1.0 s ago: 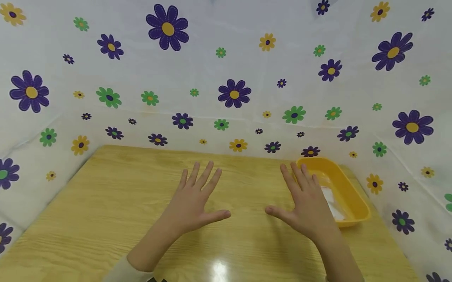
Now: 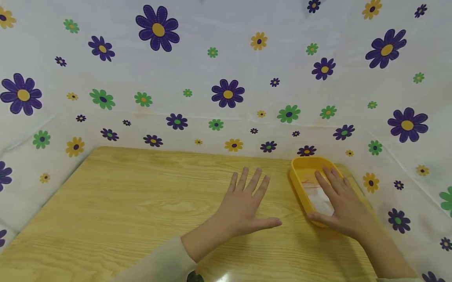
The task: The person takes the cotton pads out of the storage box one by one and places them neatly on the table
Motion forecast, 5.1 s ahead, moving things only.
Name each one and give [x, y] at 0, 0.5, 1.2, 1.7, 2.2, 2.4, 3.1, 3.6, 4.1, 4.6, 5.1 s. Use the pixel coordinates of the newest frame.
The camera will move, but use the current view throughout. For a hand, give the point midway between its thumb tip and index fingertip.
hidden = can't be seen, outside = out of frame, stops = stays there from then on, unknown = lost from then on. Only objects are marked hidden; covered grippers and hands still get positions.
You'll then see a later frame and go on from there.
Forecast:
yellow plastic storage box: [316, 188] [316, 188] [316, 188] [316, 188] [316, 188] [322, 189] [312, 187] [304, 187] [296, 188] [285, 188] [272, 188]
right hand: [299, 190] [311, 192] [322, 192] [327, 196] [322, 196] [321, 195] [311, 194] [304, 194] [297, 194] [289, 192] [280, 191]

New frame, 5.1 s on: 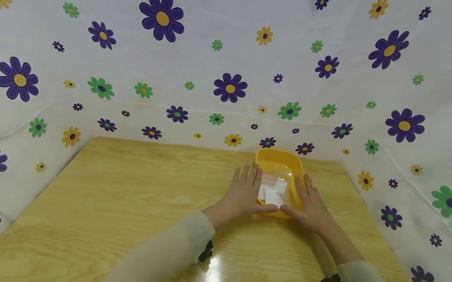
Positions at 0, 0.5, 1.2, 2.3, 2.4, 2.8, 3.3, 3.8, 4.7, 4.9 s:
yellow plastic storage box: [279, 183] [269, 181] [254, 180] [234, 176] [232, 176] [227, 175] [221, 174] [214, 173] [201, 172] [199, 172]

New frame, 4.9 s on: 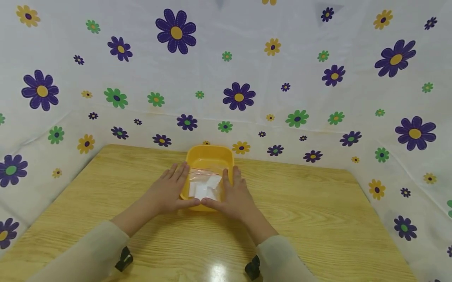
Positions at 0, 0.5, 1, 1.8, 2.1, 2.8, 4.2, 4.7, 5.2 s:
cotton pad in clear zip bag: [204, 188] [204, 188] [204, 188] [204, 188] [204, 188] [204, 188] [193, 177] [205, 175] [220, 175]

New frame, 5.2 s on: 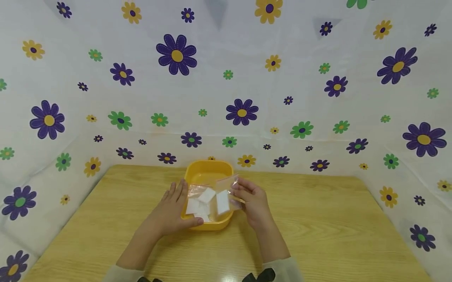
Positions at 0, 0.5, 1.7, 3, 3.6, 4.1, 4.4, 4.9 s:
cotton pad in clear zip bag: [227, 197] [241, 193] [250, 198] [243, 204] [242, 204] [236, 204] stops
right hand: [228, 180] [242, 177] [250, 184] [246, 191] [247, 192] [242, 185] [240, 178] [229, 178]

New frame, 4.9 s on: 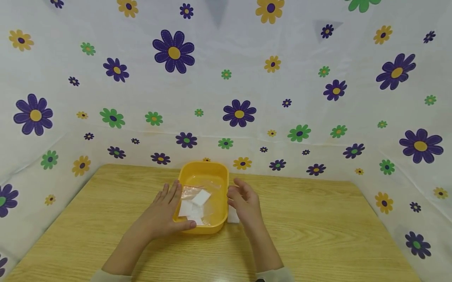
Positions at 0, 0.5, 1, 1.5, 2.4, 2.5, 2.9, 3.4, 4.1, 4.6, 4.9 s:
cotton pad in clear zip bag: [201, 199] [201, 199] [201, 199] [201, 199] [196, 198] [197, 198] [198, 197] [220, 193] [228, 197] [236, 195] [240, 201]
right hand: [225, 180] [217, 181] [216, 182] [210, 181] [210, 182] [208, 181] [200, 182] [212, 184] [224, 183] [231, 181] [237, 185]

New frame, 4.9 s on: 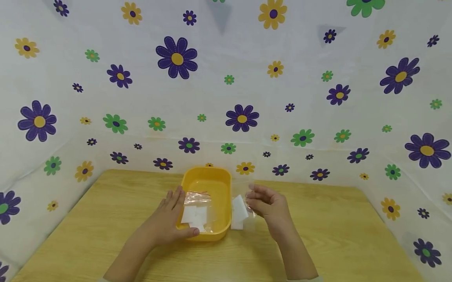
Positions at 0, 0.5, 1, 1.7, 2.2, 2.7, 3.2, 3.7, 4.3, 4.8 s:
cotton pad in clear zip bag: [244, 206] [253, 204] [262, 203] [268, 203] [269, 205] [270, 207] [271, 210] [270, 213] [270, 216] [269, 217]
right hand: [240, 190] [251, 190] [260, 188] [266, 190] [267, 191] [267, 192] [267, 195] [268, 198] [267, 202] [268, 202]

